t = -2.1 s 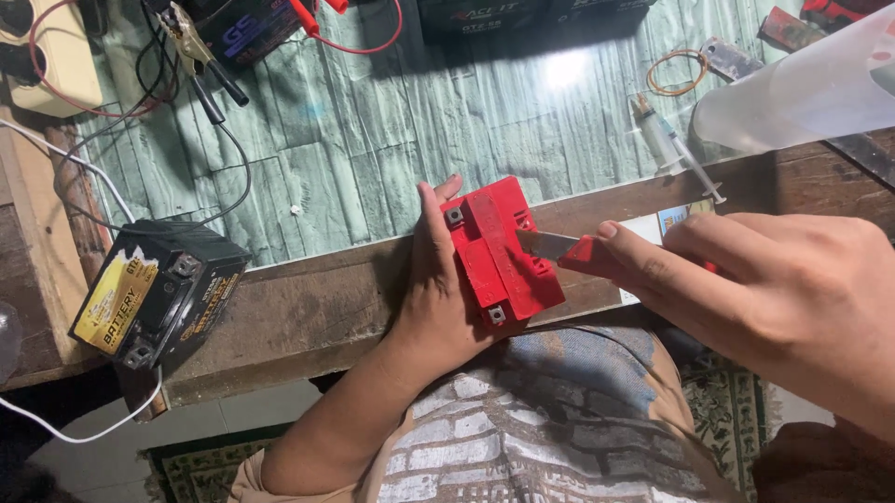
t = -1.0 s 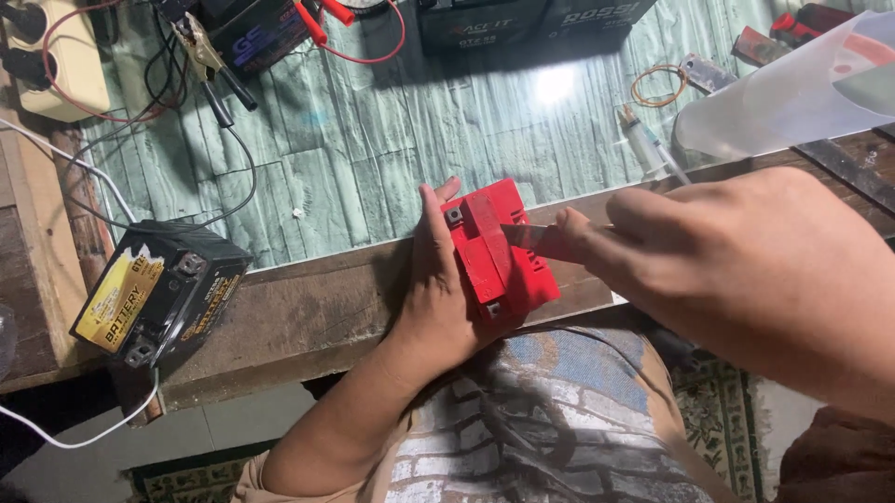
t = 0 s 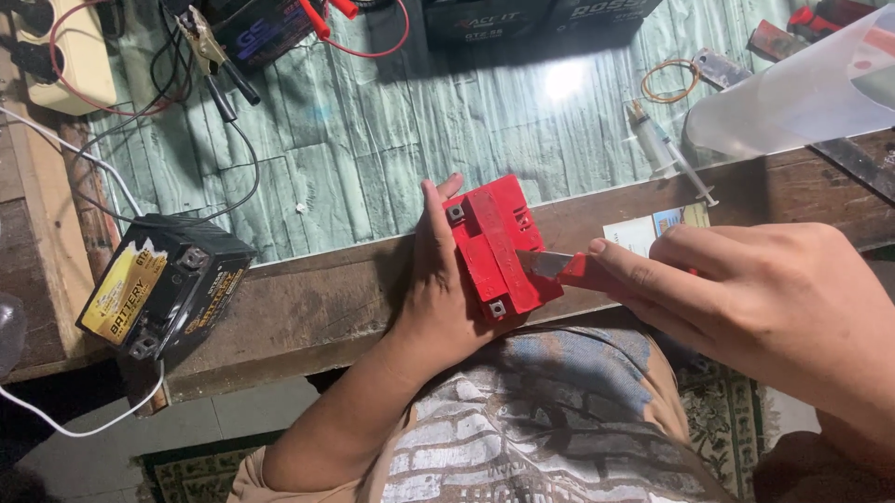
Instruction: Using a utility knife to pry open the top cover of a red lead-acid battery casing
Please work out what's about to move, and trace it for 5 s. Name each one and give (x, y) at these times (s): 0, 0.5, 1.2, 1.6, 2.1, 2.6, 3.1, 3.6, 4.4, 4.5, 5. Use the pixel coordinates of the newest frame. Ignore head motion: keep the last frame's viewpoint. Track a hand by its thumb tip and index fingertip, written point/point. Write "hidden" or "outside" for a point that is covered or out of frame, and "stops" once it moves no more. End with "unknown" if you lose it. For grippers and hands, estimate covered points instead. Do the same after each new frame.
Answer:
red lead-acid battery: (501, 251) (500, 247) (497, 247) (498, 248) (499, 249) (505, 254) (510, 269) (507, 286) (536, 281) stops
red utility knife: (587, 271) (584, 262) (594, 290) (588, 294) (598, 289) (673, 299) (667, 259) (631, 291) (620, 308) (622, 310) (616, 300)
left hand: (544, 314)/(422, 193) (545, 311)/(418, 191) (546, 310)/(424, 189) (547, 307)/(422, 190) (547, 308)/(423, 189) (519, 332)/(418, 187) (498, 307)/(466, 178) (528, 366)/(456, 235) (572, 345)/(492, 210) (569, 346)/(490, 210) (571, 359)/(485, 210)
right hand: (638, 302)/(606, 243) (624, 276)/(597, 233) (645, 298)/(609, 256) (689, 301)/(604, 268) (621, 309)/(597, 263) (663, 328)/(667, 266) (680, 299)/(674, 242) (647, 329)/(630, 271) (657, 358)/(635, 288) (650, 353)/(637, 293) (665, 348)/(634, 279)

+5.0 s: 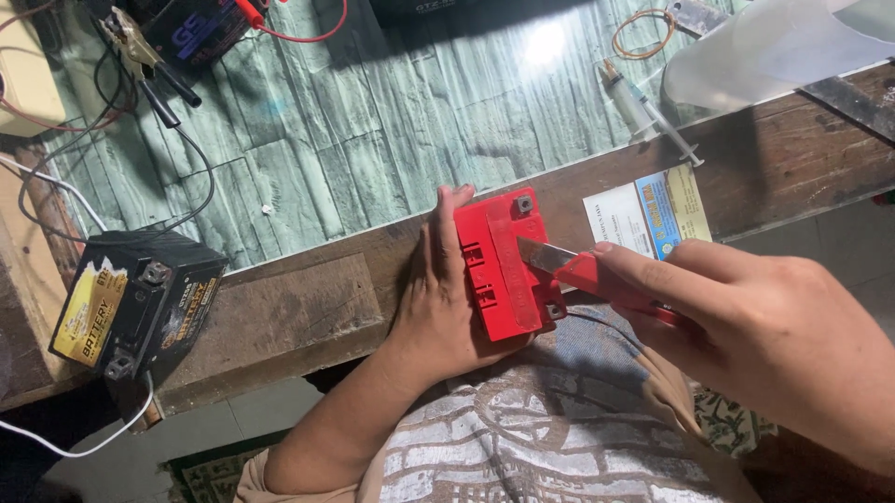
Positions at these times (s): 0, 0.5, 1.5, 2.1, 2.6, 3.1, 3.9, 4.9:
red utility knife: (594, 277) (594, 263) (601, 291) (601, 287) (601, 305) (597, 293) (584, 300) (592, 314)
right hand: (648, 321)/(609, 253) (650, 292)/(599, 237) (667, 322)/(605, 259) (645, 305)/(605, 263) (666, 346)/(616, 277) (647, 341)/(611, 270) (590, 334)/(613, 341) (605, 358)/(635, 350)

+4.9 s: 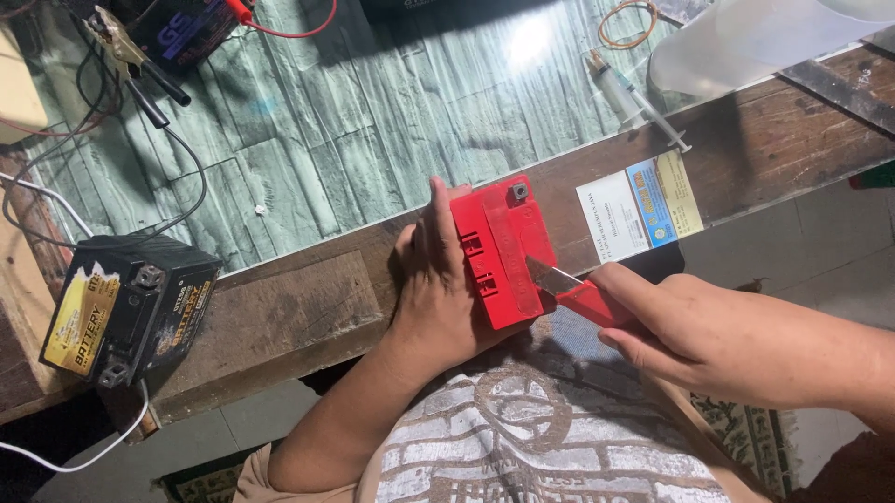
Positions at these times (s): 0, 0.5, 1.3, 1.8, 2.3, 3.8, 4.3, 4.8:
red lead-acid battery: (502, 253) (503, 251) (503, 251) (506, 250) (506, 244) (485, 243) (481, 241) (493, 240)
red utility knife: (587, 299) (590, 304) (593, 315) (596, 317) (584, 303) (594, 173) (625, 161) (625, 161)
left hand: (547, 319)/(433, 191) (547, 319)/(432, 191) (546, 320)/(432, 191) (548, 315)/(433, 191) (555, 323)/(417, 201) (521, 312)/(429, 169) (524, 305)/(415, 175) (528, 313)/(411, 177)
right hand: (602, 342)/(630, 332) (604, 349)/(614, 322) (607, 362)/(624, 346) (615, 363)/(642, 351) (681, 375)/(638, 318) (620, 210)/(617, 155) outside (826, 84)/(828, 61)

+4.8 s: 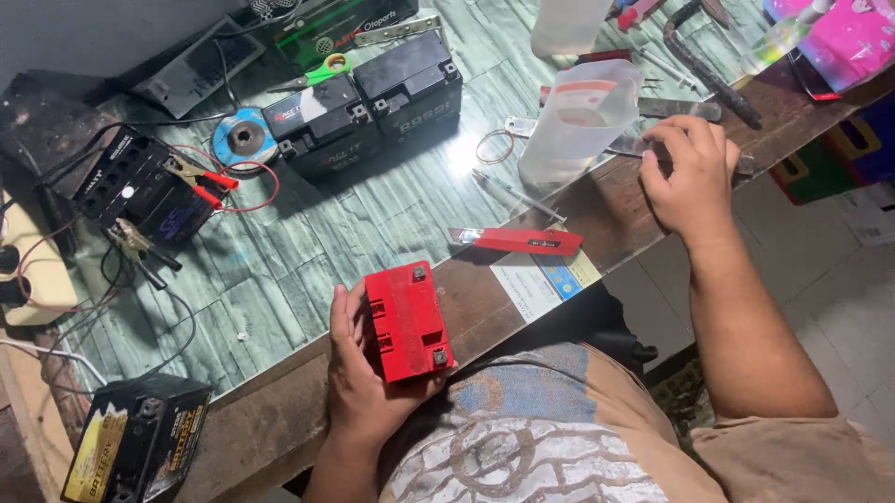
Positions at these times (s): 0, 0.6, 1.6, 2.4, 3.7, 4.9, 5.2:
flat metal strip: (671, 108) (671, 108) (664, 125) hidden (425, 348) (426, 335) (425, 335)
left hand: (450, 376)/(334, 289) (444, 382)/(329, 292) (446, 379)/(343, 294) (426, 369)/(352, 308) (390, 398)/(362, 385) (393, 382)/(378, 362) (393, 384)/(381, 365)
right hand: (649, 155)/(644, 141) (653, 154)/(659, 116) (688, 146)/(698, 134) unknown

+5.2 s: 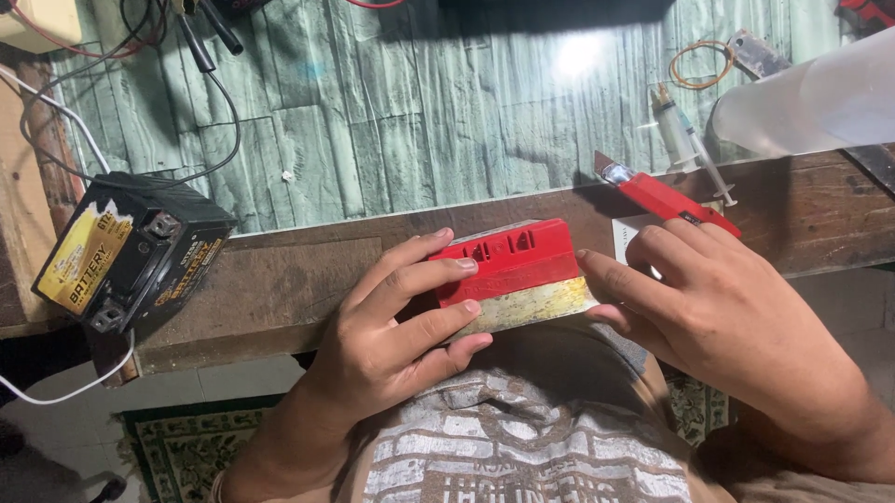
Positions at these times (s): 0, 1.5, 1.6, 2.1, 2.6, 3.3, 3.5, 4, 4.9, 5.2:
red lead-acid battery: (506, 261) (507, 277) (507, 278) (519, 294) (521, 302) stops
flat metal strip: (545, 300) (558, 300) (560, 296) (634, 296) (593, 282) (824, 315) (810, 313) (802, 294) (803, 280) (808, 275)
left hand: (481, 341)/(473, 311) (503, 339)/(467, 221) (484, 330)/(458, 216) (558, 375)/(474, 244) (535, 381)/(497, 217) (546, 390)/(501, 217) (545, 386)/(507, 213) (547, 384)/(517, 234) stops
right hand: (593, 310)/(590, 259) (615, 330)/(590, 285) (632, 326)/(587, 292) (679, 321)/(669, 295) (618, 316)/(639, 278) (581, 316)/(620, 272) (573, 307)/(610, 276) (587, 306)/(603, 267) (590, 292)/(612, 266) (579, 291)/(618, 269)

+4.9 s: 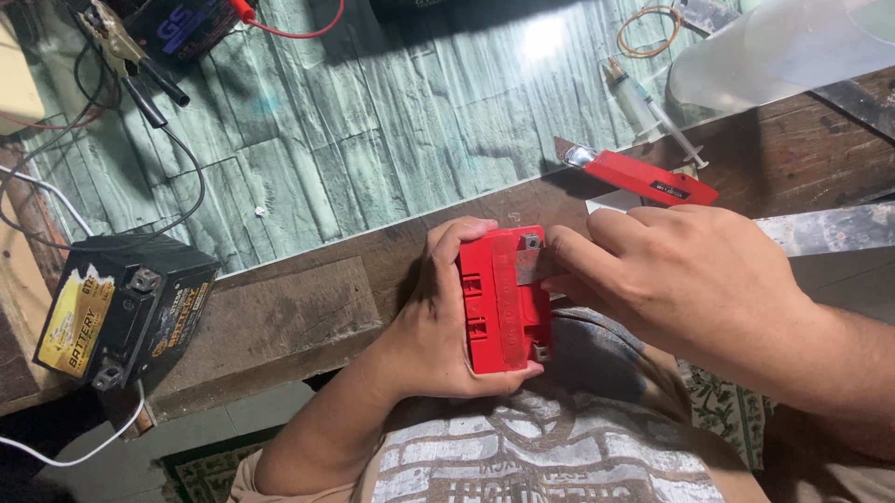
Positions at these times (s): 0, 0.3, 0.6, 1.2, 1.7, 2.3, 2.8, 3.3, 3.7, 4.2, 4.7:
red lead-acid battery: (503, 300) (504, 300) (505, 300) (505, 297) (507, 299) (506, 301) (507, 301) (502, 323) stops
flat metal strip: (776, 233) (779, 228) (783, 226) (753, 215) (533, 260) (533, 260) (736, 220) (708, 256) (683, 246) stops
left hand: (538, 377)/(482, 229) (538, 376)/(483, 229) (539, 376)/(482, 227) (537, 373)/(481, 227) (540, 376)/(481, 227) (537, 375)/(481, 228) (539, 377)/(482, 228) (533, 398)/(480, 254) stops
right hand: (570, 276)/(588, 247) (558, 277)/(593, 250) (554, 277)/(592, 246) (549, 275)/(578, 245) (548, 265)/(593, 269) (551, 259)/(585, 272) (545, 261)/(585, 262) (549, 249)/(581, 284) stops

